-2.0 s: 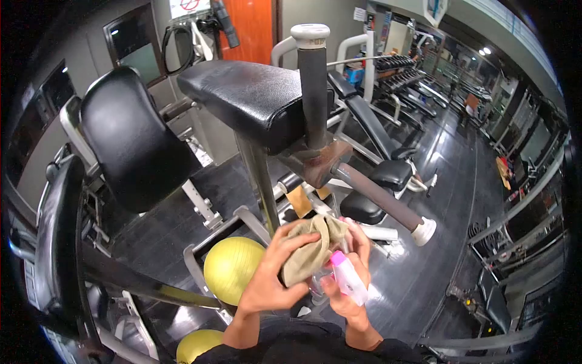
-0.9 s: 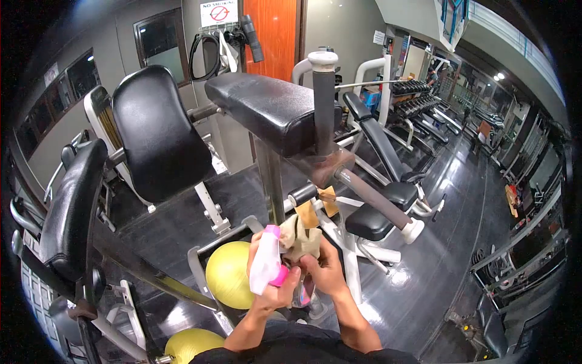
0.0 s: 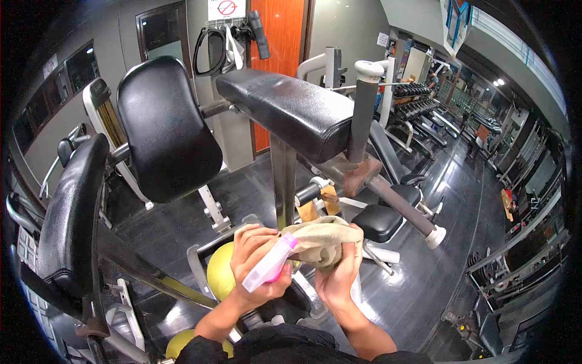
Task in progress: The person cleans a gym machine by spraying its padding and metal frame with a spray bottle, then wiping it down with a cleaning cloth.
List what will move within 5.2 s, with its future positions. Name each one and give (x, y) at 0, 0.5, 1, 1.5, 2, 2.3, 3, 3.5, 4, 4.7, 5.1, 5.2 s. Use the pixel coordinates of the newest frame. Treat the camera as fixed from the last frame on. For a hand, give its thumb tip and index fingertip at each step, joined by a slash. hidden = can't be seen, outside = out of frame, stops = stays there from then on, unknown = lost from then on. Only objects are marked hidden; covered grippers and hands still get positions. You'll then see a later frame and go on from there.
beige cleaning cloth: (320, 240) (321, 202) (320, 158) (323, 231) (353, 234) (387, 197) (359, 136) (382, 144) (365, 170) (378, 165) (372, 98) (358, 86)
clear spray bottle with pink nozzle: (272, 268) (267, 265) (262, 259) (255, 276) (306, 264) (345, 260) (369, 297) (396, 330) (427, 330) (419, 301) (411, 291) (412, 288)
left hand: (289, 261)/(285, 239) (283, 261)/(277, 234) (279, 264)/(275, 236) (269, 285)/(268, 262) (331, 270)/(314, 246) (366, 260)/(348, 241) (383, 294)/(354, 282) (408, 322)/(381, 317) (436, 323)/(418, 321) (427, 296)/(406, 292) (415, 286)/(395, 284) (417, 285)/(395, 283)
right hand: (347, 234)/(343, 226) (364, 201)/(368, 187) (327, 175)/(335, 146) (348, 214)/(356, 189) (374, 212)/(358, 205) (405, 182)/(393, 175) (367, 144)/(364, 138) (383, 121)/(389, 107) (364, 150)/(356, 137) (370, 145)/(364, 134) (368, 78)/(393, 46) (350, 83)/(374, 49)

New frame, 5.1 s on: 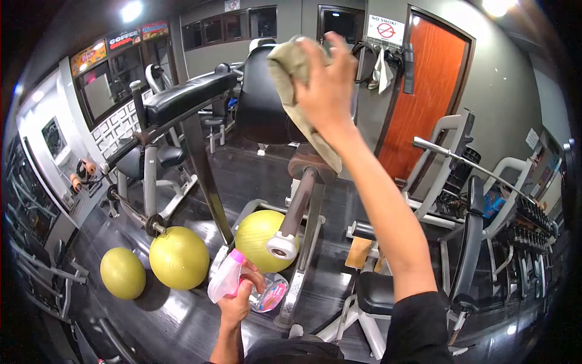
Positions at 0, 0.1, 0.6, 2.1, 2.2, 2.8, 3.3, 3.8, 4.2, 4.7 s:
beige cleaning cloth: (293, 84) (296, 77) (312, 93) (314, 157) (320, 159) (343, 167) (312, 170) (315, 212) (320, 174) (266, 200)
clear spray bottle with pink nozzle: (246, 284) (249, 284) (252, 290) (293, 292) (290, 295) (291, 298) (290, 297) (281, 302) (281, 304) (275, 310)
left hand: (248, 282)/(247, 262) (250, 283)/(248, 263) (259, 287)/(257, 275) (308, 297)/(303, 279) (305, 299)/(302, 284) (309, 303)/(305, 289) (307, 302)/(303, 287) (295, 304)/(291, 289) (296, 306)/(292, 290) (290, 311)/(286, 299)
right hand: (315, 74)/(313, 42) (305, 78)/(301, 47) (300, 51)/(309, 59) (326, 172)/(328, 146) (333, 174)/(338, 149) (350, 174)/(350, 156) (323, 187)/(313, 167) (323, 218)/(325, 202) (332, 191)/(329, 166) (282, 192)/(274, 186)

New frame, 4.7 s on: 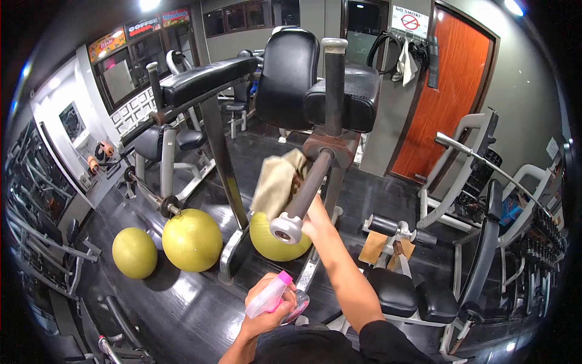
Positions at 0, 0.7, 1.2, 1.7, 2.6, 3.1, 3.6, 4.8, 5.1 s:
beige cleaning cloth: (278, 182) (329, 178) (382, 168) (313, 163) (331, 206) (310, 195) (337, 222) (321, 160) (330, 208)
right hand: (296, 175)/(288, 169) (340, 194)/(327, 182) (392, 178)/(395, 154) (309, 191)/(302, 170) (333, 209)/(330, 195) (334, 191)/(320, 183) (339, 223)/(347, 198) (322, 186)/(321, 167) (347, 227)/(343, 191)

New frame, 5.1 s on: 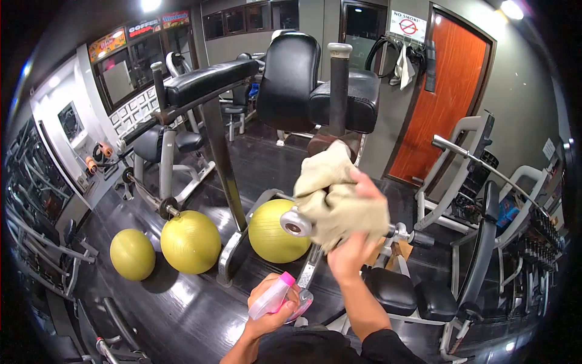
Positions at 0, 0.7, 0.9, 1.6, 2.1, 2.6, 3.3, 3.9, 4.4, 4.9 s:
beige cleaning cloth: (338, 202) (297, 196) (297, 196) (297, 203) (299, 205) (300, 204) (323, 197) (323, 98) (305, 110) (322, 85)
right hand: (355, 219)/(350, 186) (291, 241)/(278, 210) (291, 237)/(280, 207) (294, 240)/(286, 206) (296, 240)/(287, 213) (300, 238)/(301, 199) (324, 216)/(343, 183) (317, 130)/(307, 111) (310, 131)/(307, 119) (330, 100)/(327, 75)

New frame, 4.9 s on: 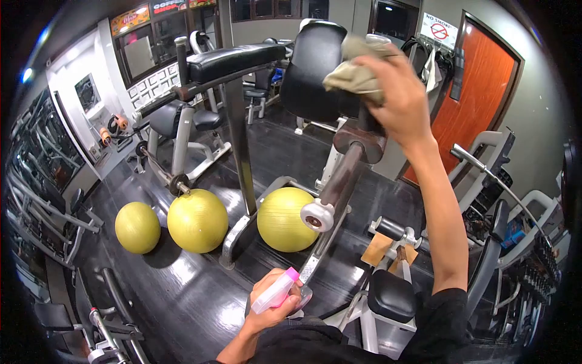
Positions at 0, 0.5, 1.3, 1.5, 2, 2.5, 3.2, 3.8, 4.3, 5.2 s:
beige cleaning cloth: (358, 75) (379, 92) (356, 89) (344, 93) (313, 126) (356, 154) (385, 192) (381, 226) (375, 219) (410, 117)
clear spray bottle with pink nozzle: (281, 294) (296, 293) (301, 291) (301, 289) (300, 290) (315, 289) (322, 279) (333, 245) (351, 229) (376, 200)
left hand: (298, 298)/(297, 282) (314, 296)/(312, 283) (318, 294)/(316, 279) (318, 292)/(314, 276) (317, 294)/(315, 282) (330, 292)/(329, 280) (336, 283)/(337, 267) (347, 250)/(349, 227) (365, 236)/(367, 221) (391, 199)/(390, 188)
right hand: (364, 92)/(365, 65) (373, 122)/(384, 87) (352, 125)/(351, 102) (346, 121)/(338, 102) (333, 125)/(336, 102) (378, 173)/(376, 155) (399, 202)/(401, 193) (390, 230)/(396, 224) (376, 227)/(363, 221) (391, 133)/(404, 117)

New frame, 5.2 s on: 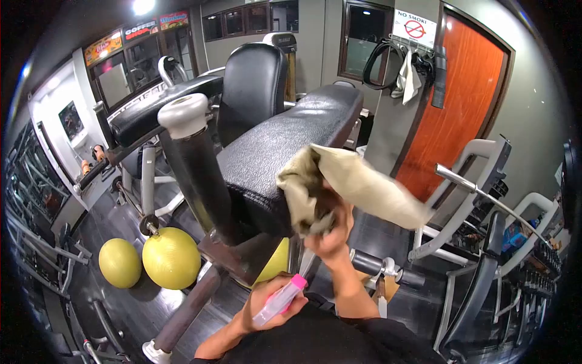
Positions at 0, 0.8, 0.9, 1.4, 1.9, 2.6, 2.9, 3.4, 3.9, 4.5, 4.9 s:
beige cleaning cloth: (336, 187) (341, 159) (342, 159) (341, 148) (335, 166) (331, 152) (335, 151) (335, 149) (374, 153) (387, 170) (387, 175)
clear spray bottle with pink nozzle: (279, 302) (278, 292) (280, 292) (278, 290) (289, 273) (323, 305) (328, 292) (333, 290) (346, 291) (363, 227) (369, 207)
left hand: (304, 298)/(302, 287) (297, 282)/(293, 269) (297, 280)/(294, 267) (291, 275)/(283, 264) (299, 265)/(281, 257) (322, 292)/(305, 291) (331, 274)/(317, 278) (333, 277)/(321, 275) (339, 276)/(336, 274) (366, 212)/(364, 209) (377, 195)/(375, 195)
right hand: (301, 216)/(324, 190) (324, 183)/(338, 160) (329, 185)/(340, 160) (327, 175)/(337, 149) (328, 197)/(325, 155) (321, 189)/(318, 149) (325, 180)/(320, 146) (321, 172)/(321, 142) (378, 161)/(373, 148) (391, 172)/(390, 165) (392, 178)/(389, 171)

